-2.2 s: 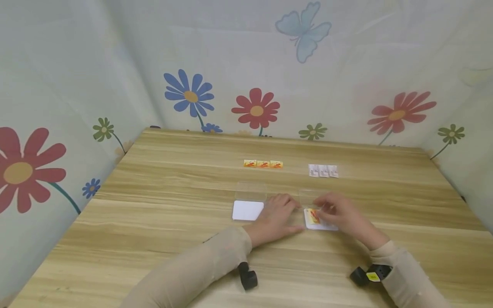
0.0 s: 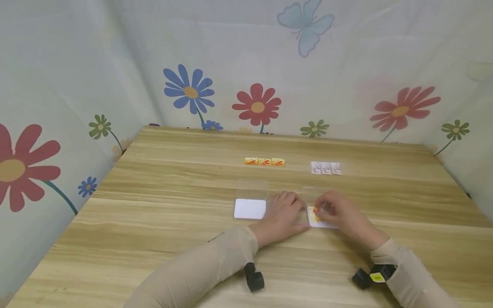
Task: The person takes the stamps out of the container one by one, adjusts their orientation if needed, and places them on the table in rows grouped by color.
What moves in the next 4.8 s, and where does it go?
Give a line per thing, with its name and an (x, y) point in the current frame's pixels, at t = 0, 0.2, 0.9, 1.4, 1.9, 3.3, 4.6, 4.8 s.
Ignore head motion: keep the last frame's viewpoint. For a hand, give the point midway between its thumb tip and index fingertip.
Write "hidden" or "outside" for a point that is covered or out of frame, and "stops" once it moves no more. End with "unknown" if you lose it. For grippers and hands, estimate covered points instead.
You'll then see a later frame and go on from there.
yellow and red stamp: (317, 214) (317, 214) (318, 215) (320, 217) (322, 213) (327, 187) (317, 160) (312, 158)
right hand: (310, 209) (309, 209) (311, 207) (312, 209) (315, 205) (324, 182) (315, 156) (311, 154)

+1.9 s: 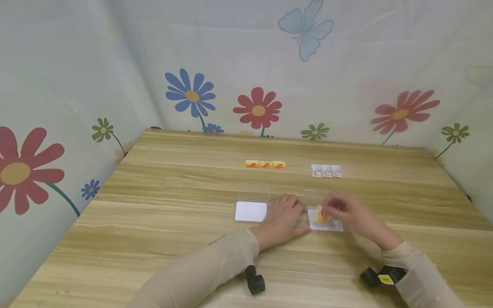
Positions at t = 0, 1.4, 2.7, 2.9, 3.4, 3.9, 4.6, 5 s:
yellow and red stamp: (322, 216) (327, 190) (317, 162) (313, 160) (306, 159) (301, 162) (296, 164) (294, 166)
right hand: (315, 208) (325, 185) (315, 159) (311, 157) (305, 157) (301, 158) (296, 163) (294, 166)

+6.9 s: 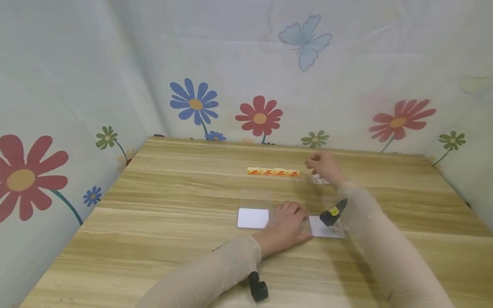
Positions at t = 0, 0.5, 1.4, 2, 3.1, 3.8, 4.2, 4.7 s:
right hand: (300, 162) (307, 160) (318, 165) (323, 174) (331, 190) (333, 200) (333, 205) (332, 210)

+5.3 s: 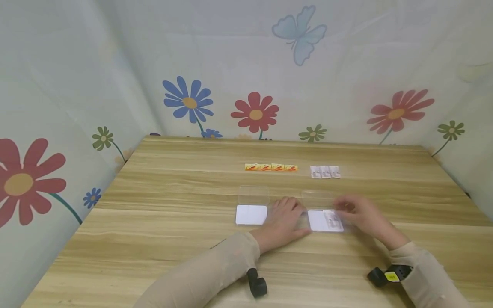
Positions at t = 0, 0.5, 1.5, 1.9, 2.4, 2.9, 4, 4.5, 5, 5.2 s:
pale purple stamp: (333, 219) (333, 219) (333, 220) (333, 220) (334, 219) (334, 218) (338, 215) (342, 209) (347, 200) (349, 195)
right hand: (328, 208) (327, 209) (328, 211) (328, 210) (329, 208) (329, 208) (332, 203) (335, 198) (340, 189) (342, 184)

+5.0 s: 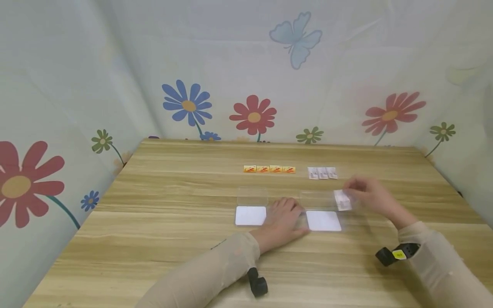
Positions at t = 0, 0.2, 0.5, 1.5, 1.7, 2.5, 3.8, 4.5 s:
pale purple stamp: (343, 200) (345, 195) (346, 192) (349, 177) (350, 175) (349, 174) (344, 174) (344, 174)
right hand: (337, 189) (338, 184) (340, 181) (342, 168) (342, 165) (342, 165) (338, 167) (337, 167)

